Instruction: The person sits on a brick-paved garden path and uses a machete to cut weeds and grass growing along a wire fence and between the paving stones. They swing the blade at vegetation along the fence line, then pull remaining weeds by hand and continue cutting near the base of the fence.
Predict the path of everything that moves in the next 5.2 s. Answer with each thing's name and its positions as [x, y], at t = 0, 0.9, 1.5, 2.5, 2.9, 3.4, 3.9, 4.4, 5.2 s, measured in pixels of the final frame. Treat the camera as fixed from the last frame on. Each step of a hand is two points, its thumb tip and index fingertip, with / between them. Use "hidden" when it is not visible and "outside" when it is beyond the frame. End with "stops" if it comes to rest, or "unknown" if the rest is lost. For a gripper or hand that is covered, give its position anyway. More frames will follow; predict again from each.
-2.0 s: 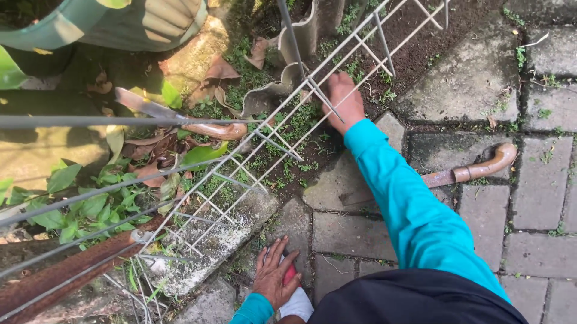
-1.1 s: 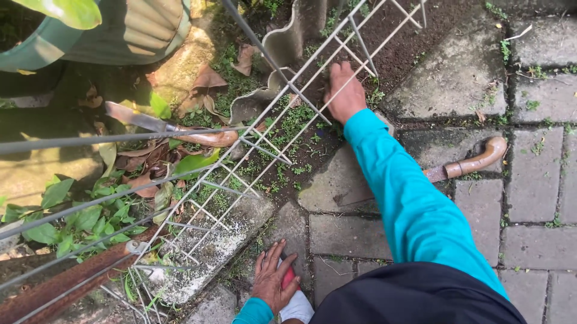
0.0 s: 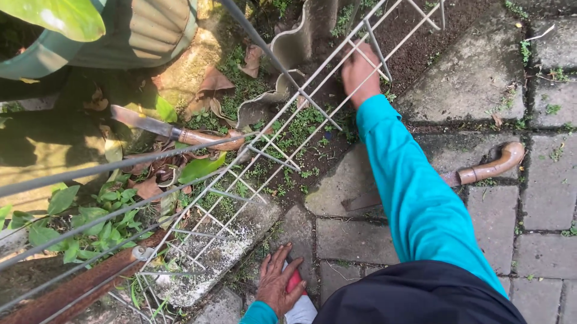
right hand: [341, 60]/[344, 55] [339, 75]/[342, 59] [339, 35]/[351, 3] [375, 27]/[379, 17] [369, 18]/outside [368, 25]/[371, 11] [358, 25]/[359, 20] [352, 127]/[339, 106] [348, 104]/[343, 86]

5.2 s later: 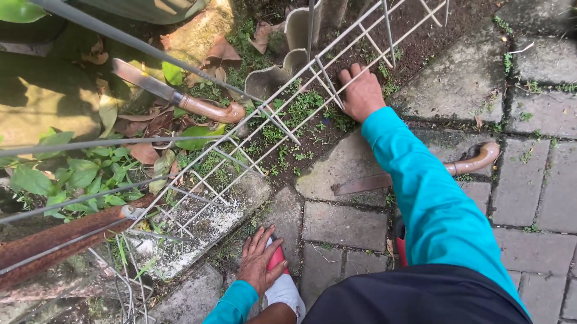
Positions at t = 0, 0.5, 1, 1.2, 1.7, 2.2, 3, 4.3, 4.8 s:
short dark-bladed machete with wooden handle: [178, 98] [178, 98] [178, 98] [178, 98] [178, 98] [178, 98] [178, 98] [166, 110] [180, 110]
left hand: [285, 265]/[281, 242] [285, 265]/[282, 241] [291, 263]/[286, 240] [291, 261]/[287, 238] [291, 260]/[287, 237] [291, 260]/[287, 237] [292, 260]/[288, 237] stops
right hand: [348, 97]/[346, 78] [371, 82]/[371, 60] [352, 113]/[345, 99] [336, 108]/[329, 86] [322, 103]/[320, 94] [329, 127]/[324, 117] [301, 129]/[296, 109] [231, 119]/[224, 103] [245, 111]/[242, 103]

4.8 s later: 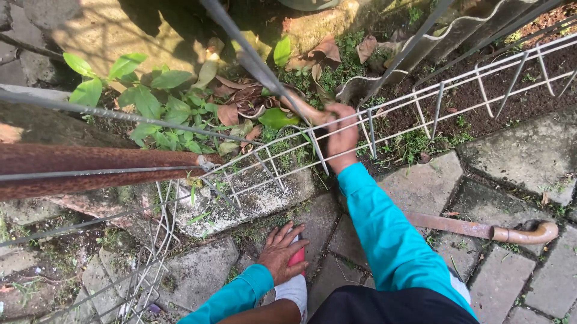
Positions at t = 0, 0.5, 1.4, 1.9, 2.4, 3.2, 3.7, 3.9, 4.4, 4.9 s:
short dark-bladed machete with wooden handle: [281, 93] [312, 102] [391, 152] [395, 150] [362, 153] [383, 170] [404, 165] [397, 169] [360, 183] [396, 172]
right hand: [329, 118]/[328, 110] [332, 139]/[338, 120] [391, 177]/[382, 181] [392, 174]/[383, 179] [369, 173]/[361, 179] [392, 191]/[382, 197] [401, 191]/[391, 197] [395, 190]/[387, 197] [381, 197]/[371, 204] [403, 195]/[394, 201]

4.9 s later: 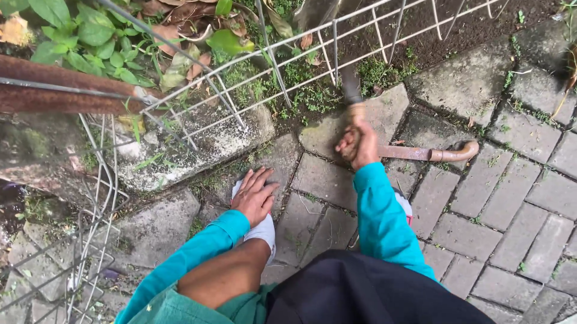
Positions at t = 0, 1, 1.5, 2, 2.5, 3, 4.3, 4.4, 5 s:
short dark-bladed machete with wooden handle: [354, 101] [321, 112] [346, 97] [312, 115] [328, 82] [320, 97] [279, 210] [221, 241] [162, 236]
left hand: [271, 199]/[278, 186] [272, 198]/[278, 185] [272, 197]/[278, 183] [273, 196]/[278, 183] [273, 196]/[279, 183] [272, 195]/[277, 181] [285, 200]/[284, 191] [267, 212]/[272, 204] [182, 222]/[193, 210]
right hand: [362, 123]/[353, 131] [336, 125]/[330, 133] [344, 124]/[335, 131] [321, 133]/[318, 142] [333, 102]/[332, 109] [327, 115]/[329, 119] [306, 219]/[312, 207] [269, 239]/[272, 216] [294, 170]/[290, 155]

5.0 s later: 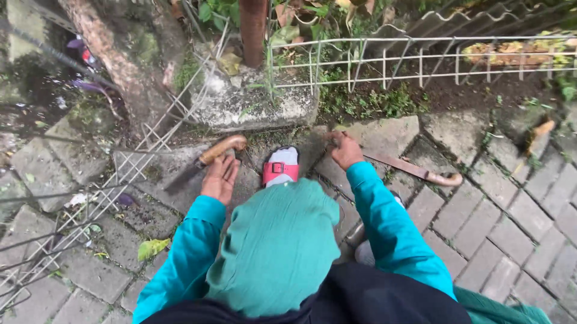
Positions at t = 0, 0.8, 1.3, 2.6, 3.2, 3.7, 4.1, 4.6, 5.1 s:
pale green wilted leaf: [376, 30] [376, 30] [376, 30] [376, 30] [376, 30] [395, 59] [408, 49] [434, 29] [434, 29]
left hand: [217, 161]/[225, 157] [269, 91]/[256, 72] [289, 102]/[273, 77] [287, 109]/[272, 79] [285, 111]/[268, 84] stops
right hand: [328, 147]/[328, 134] [306, 81]/[303, 68] [331, 124]/[328, 117] [373, 86]/[384, 74] [390, 57]/[386, 58] [416, 97]/[417, 96] [382, 92]/[394, 77] [377, 88]/[383, 76] [391, 93]/[398, 85]

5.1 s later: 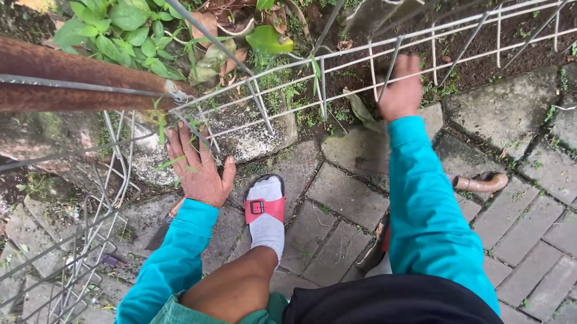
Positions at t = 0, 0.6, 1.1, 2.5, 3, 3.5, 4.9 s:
left hand: [231, 157]/[201, 127] [231, 157]/[201, 129] [231, 160]/[201, 132] [233, 161]/[203, 133] [232, 161]/[203, 135] [233, 162]/[204, 136] [263, 200]/[260, 189]
right hand: [386, 79]/[396, 64] [368, 55]/[376, 48] [351, 51]/[352, 48] [311, 135]/[308, 120] [309, 128]/[305, 116] [313, 142]/[312, 133] [286, 166]/[295, 160]

